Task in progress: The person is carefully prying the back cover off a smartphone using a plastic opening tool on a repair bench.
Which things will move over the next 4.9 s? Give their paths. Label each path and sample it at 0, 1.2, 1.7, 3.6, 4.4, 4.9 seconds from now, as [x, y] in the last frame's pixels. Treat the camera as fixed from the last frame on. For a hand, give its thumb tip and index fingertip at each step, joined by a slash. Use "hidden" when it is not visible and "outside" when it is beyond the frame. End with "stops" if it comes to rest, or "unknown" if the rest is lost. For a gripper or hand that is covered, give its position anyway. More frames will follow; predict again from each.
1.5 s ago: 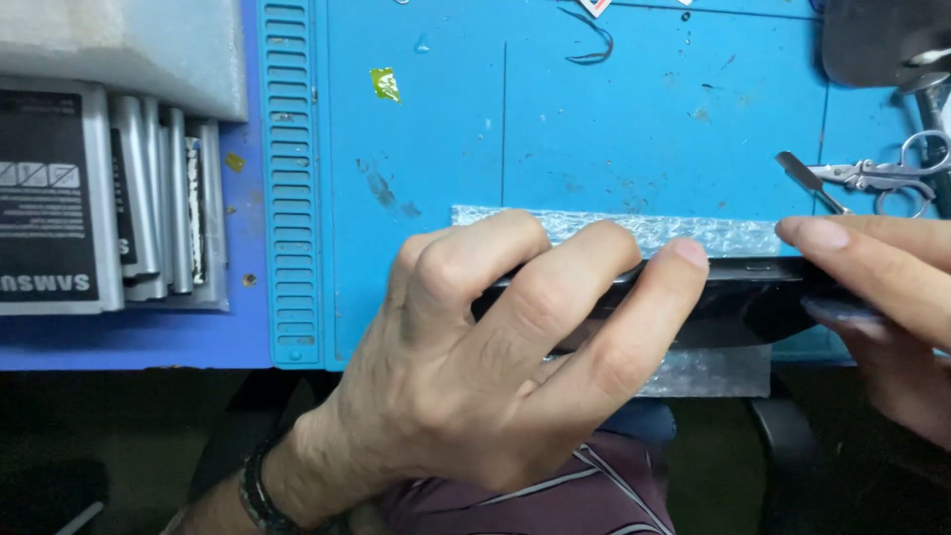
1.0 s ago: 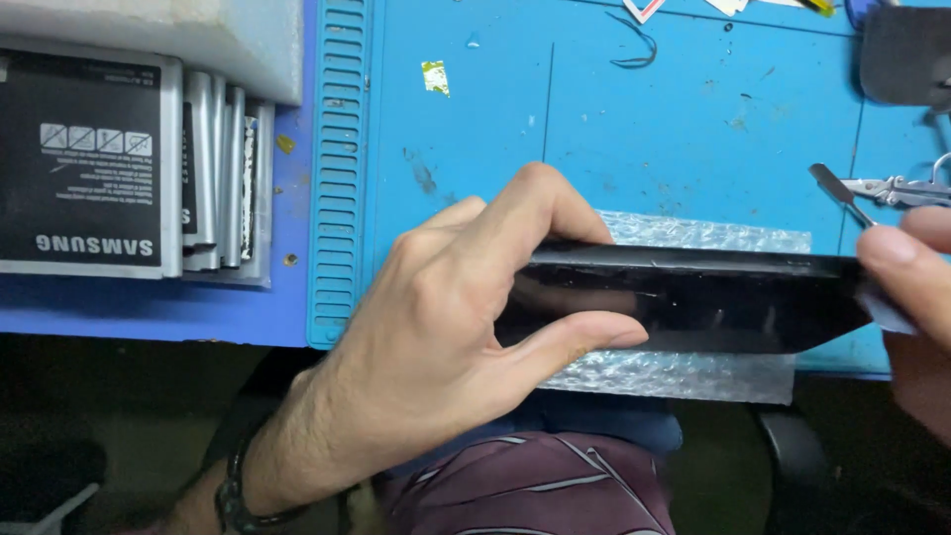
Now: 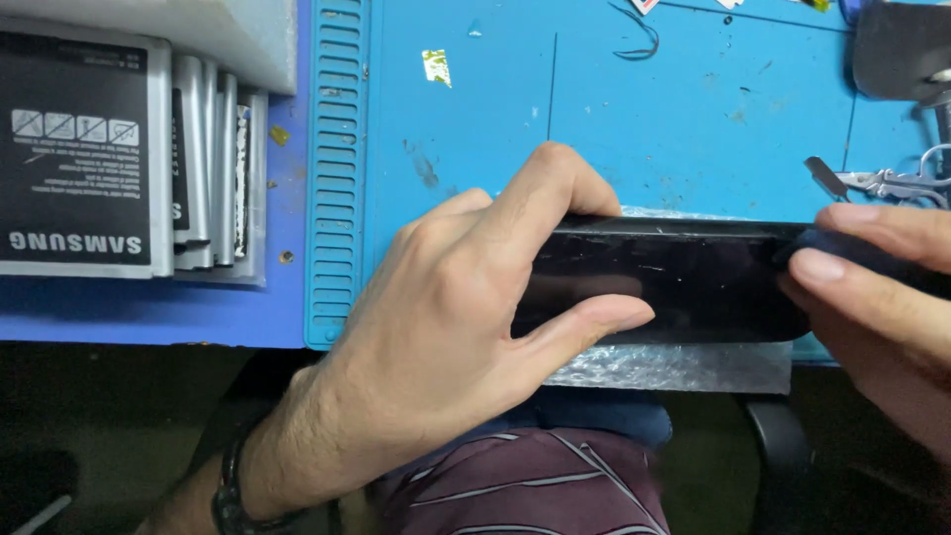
black smartphone: [669, 279] [647, 253] [642, 256] [644, 255] [639, 254] [636, 253]
dark blue plastic opening tool: [840, 248] [753, 227] [741, 224] [772, 227] [761, 222] [754, 219]
left hand: [646, 308]/[591, 227] [632, 293]/[571, 210] [633, 289]/[570, 209] [634, 305]/[560, 208] stops
right hand: [824, 305]/[824, 239] [771, 267]/[765, 226] [762, 253]/[761, 220] [772, 266]/[777, 220] unknown

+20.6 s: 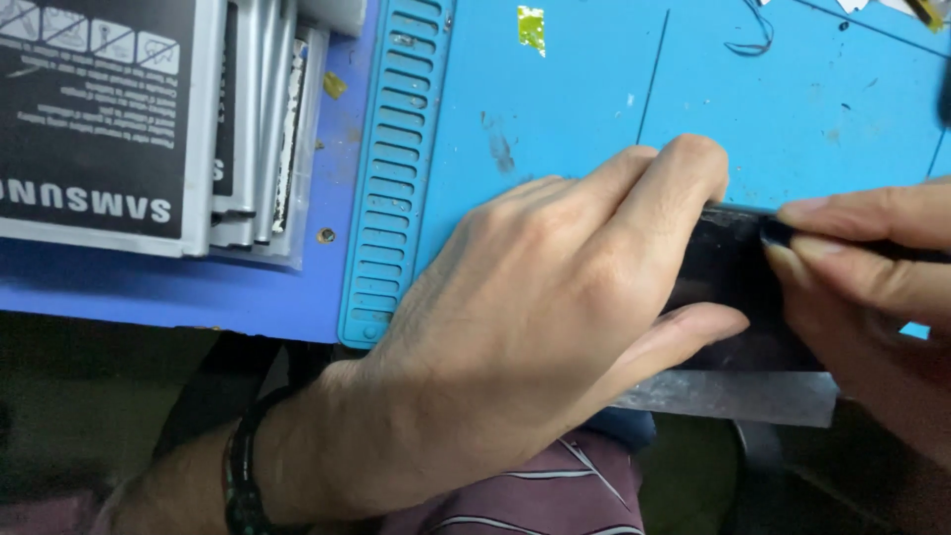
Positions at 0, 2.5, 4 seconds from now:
dark blue plastic opening tool: [782, 232] [829, 240] [801, 233]
right hand: [798, 284]/[802, 233] [821, 292]/[828, 250] [806, 291]/[819, 240]

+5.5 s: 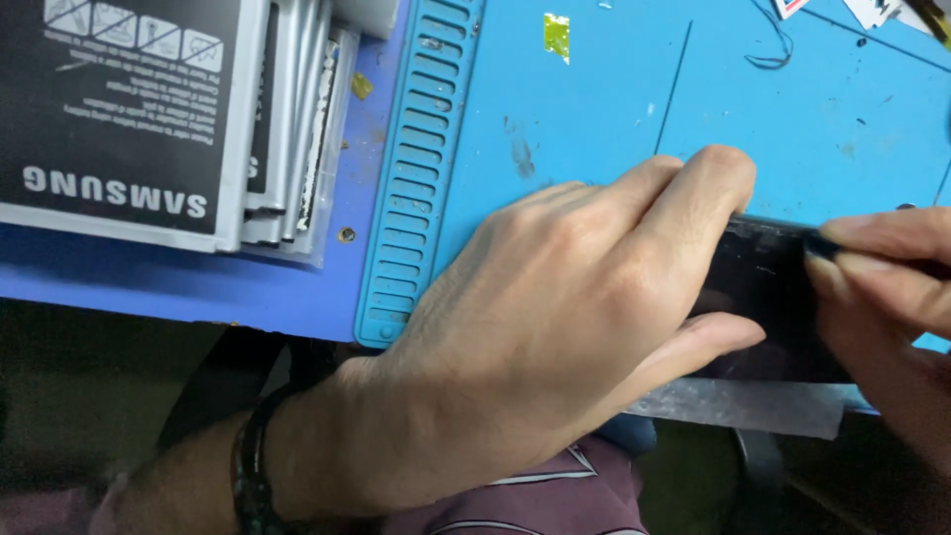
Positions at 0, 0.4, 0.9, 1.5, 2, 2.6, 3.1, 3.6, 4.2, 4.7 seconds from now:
black smartphone: [765, 297] [760, 297] [765, 297] [762, 297] [756, 297] [763, 297] [755, 297] [766, 299] [774, 337] [760, 313]
dark blue plastic opening tool: [825, 247] [799, 237] [809, 243] [800, 252] [792, 246] [801, 247] [789, 243] [832, 251] [824, 288] outside
left hand: [742, 351]/[710, 225] [747, 352]/[708, 234] [746, 353]/[711, 231] [746, 357]/[708, 230] [745, 355]/[711, 227] [749, 355]/[711, 232] [747, 352]/[710, 233] [746, 358]/[710, 232] [771, 378]/[735, 274] [793, 356]/[751, 242]
right hand: [813, 289]/[815, 243] [814, 277]/[827, 230] [815, 296]/[833, 240] [807, 291]/[824, 244] [808, 286]/[825, 245] [810, 287]/[826, 241] [798, 285]/[821, 249] [833, 294]/[850, 249] [819, 330]/[856, 321] outside

